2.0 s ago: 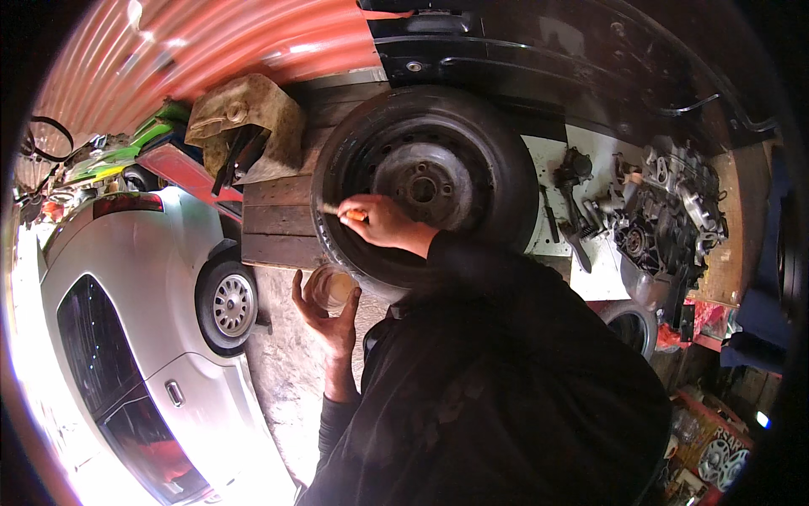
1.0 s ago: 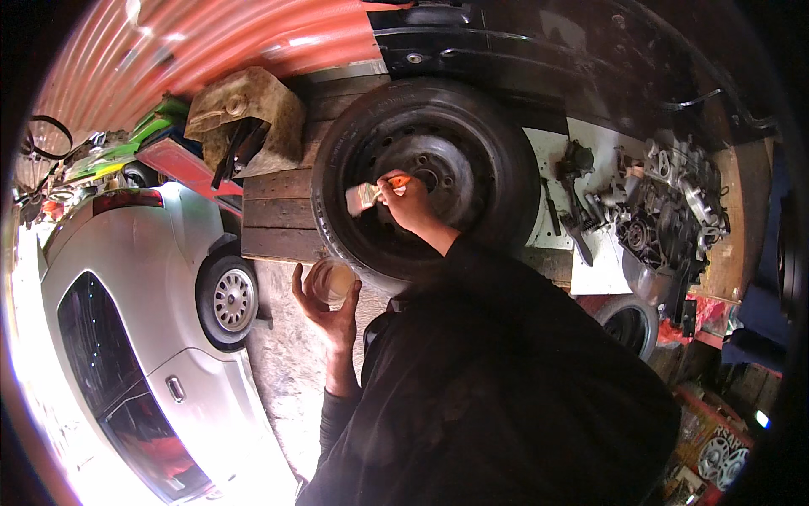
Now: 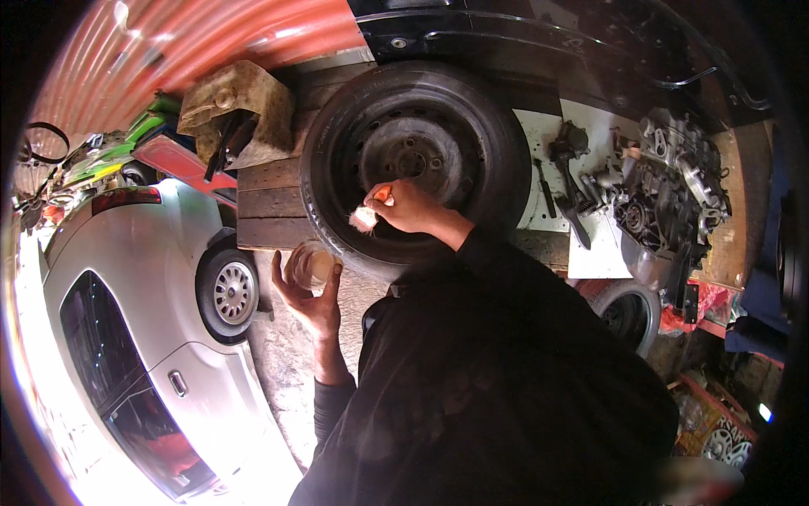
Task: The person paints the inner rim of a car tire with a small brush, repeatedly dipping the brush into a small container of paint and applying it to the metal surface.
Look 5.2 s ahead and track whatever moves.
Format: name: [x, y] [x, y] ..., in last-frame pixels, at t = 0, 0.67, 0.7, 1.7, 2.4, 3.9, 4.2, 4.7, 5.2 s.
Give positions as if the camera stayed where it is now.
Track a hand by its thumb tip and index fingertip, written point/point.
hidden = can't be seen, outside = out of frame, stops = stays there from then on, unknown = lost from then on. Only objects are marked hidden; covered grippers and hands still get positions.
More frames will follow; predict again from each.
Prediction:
orange-handled paintbrush: [372, 209] [397, 233] [401, 231] [378, 234] [341, 235] [353, 241] [334, 227] [357, 248] [369, 263]
small clear plastic cup: [312, 266] [296, 293] [297, 294] [300, 271] [296, 283] [290, 302] [291, 301] [294, 289] [297, 289]
left hand: [337, 267]/[275, 251] [323, 285]/[259, 281] [323, 286]/[260, 281] [326, 271]/[265, 259] [325, 277]/[261, 274] [314, 294]/[256, 298] [316, 294]/[260, 295] [320, 285]/[260, 279] [323, 284]/[264, 276]
right hand: [370, 203]/[370, 203] [385, 232]/[385, 230] [390, 228]/[390, 227] [374, 232]/[375, 227] [347, 239]/[344, 233] [340, 236]/[343, 230] [332, 226]/[329, 221] [355, 256]/[355, 250] [371, 266]/[367, 261]

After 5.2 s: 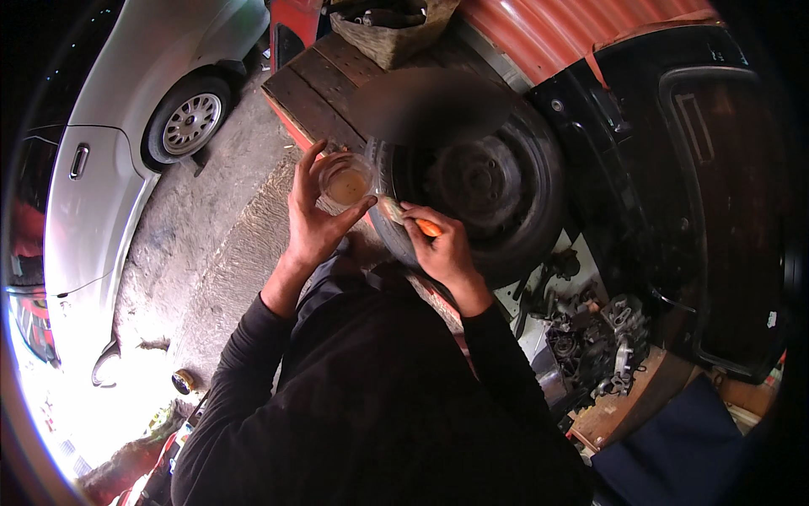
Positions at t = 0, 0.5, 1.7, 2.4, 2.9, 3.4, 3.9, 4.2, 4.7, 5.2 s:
orange-handled paintbrush: [410, 219] [412, 236] [429, 243] [437, 244] [418, 215] [495, 269] [446, 263] [512, 308] [439, 294] [442, 290]
small clear plastic cup: [344, 181] [343, 183] [355, 187] [349, 188] [359, 187] [379, 186] [385, 186] [407, 192] [425, 191] [423, 189]
left hand: [373, 200]/[326, 138] [373, 202]/[327, 140] [383, 209]/[339, 144] [377, 210]/[331, 145] [385, 210]/[342, 144] [399, 211]/[367, 141] [401, 212]/[376, 141] [418, 220]/[409, 147] [429, 220]/[431, 147] [427, 216]/[429, 142]
right hand: [410, 223]/[408, 215] [416, 246]/[414, 239] [430, 239]/[428, 234] [438, 242]/[437, 237] [416, 217]/[415, 210] [493, 267]/[492, 263] [450, 265]/[450, 258] [505, 311]/[507, 304] [438, 309]/[443, 298] [449, 298]/[453, 289]

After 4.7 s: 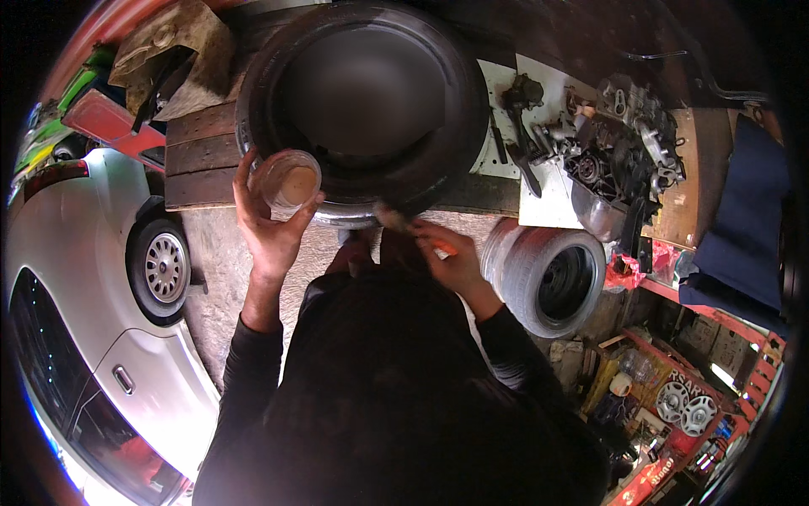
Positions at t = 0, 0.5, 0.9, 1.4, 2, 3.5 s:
orange-handled paintbrush: [412, 229] [409, 225] [481, 169] [439, 194] [415, 204] [446, 130]
small clear plastic cup: [289, 180] [286, 180] [263, 192] [265, 197] hidden [261, 203]
left hand: [321, 194]/[256, 147] [316, 193]/[250, 146] [295, 197]/[222, 162] [295, 202]/[224, 169] unknown
right hand: [423, 242]/[419, 230] [420, 227]/[418, 216] [473, 176]/[473, 165] [445, 195]/[443, 188] [417, 207]/[414, 196] [438, 135]/[440, 127]

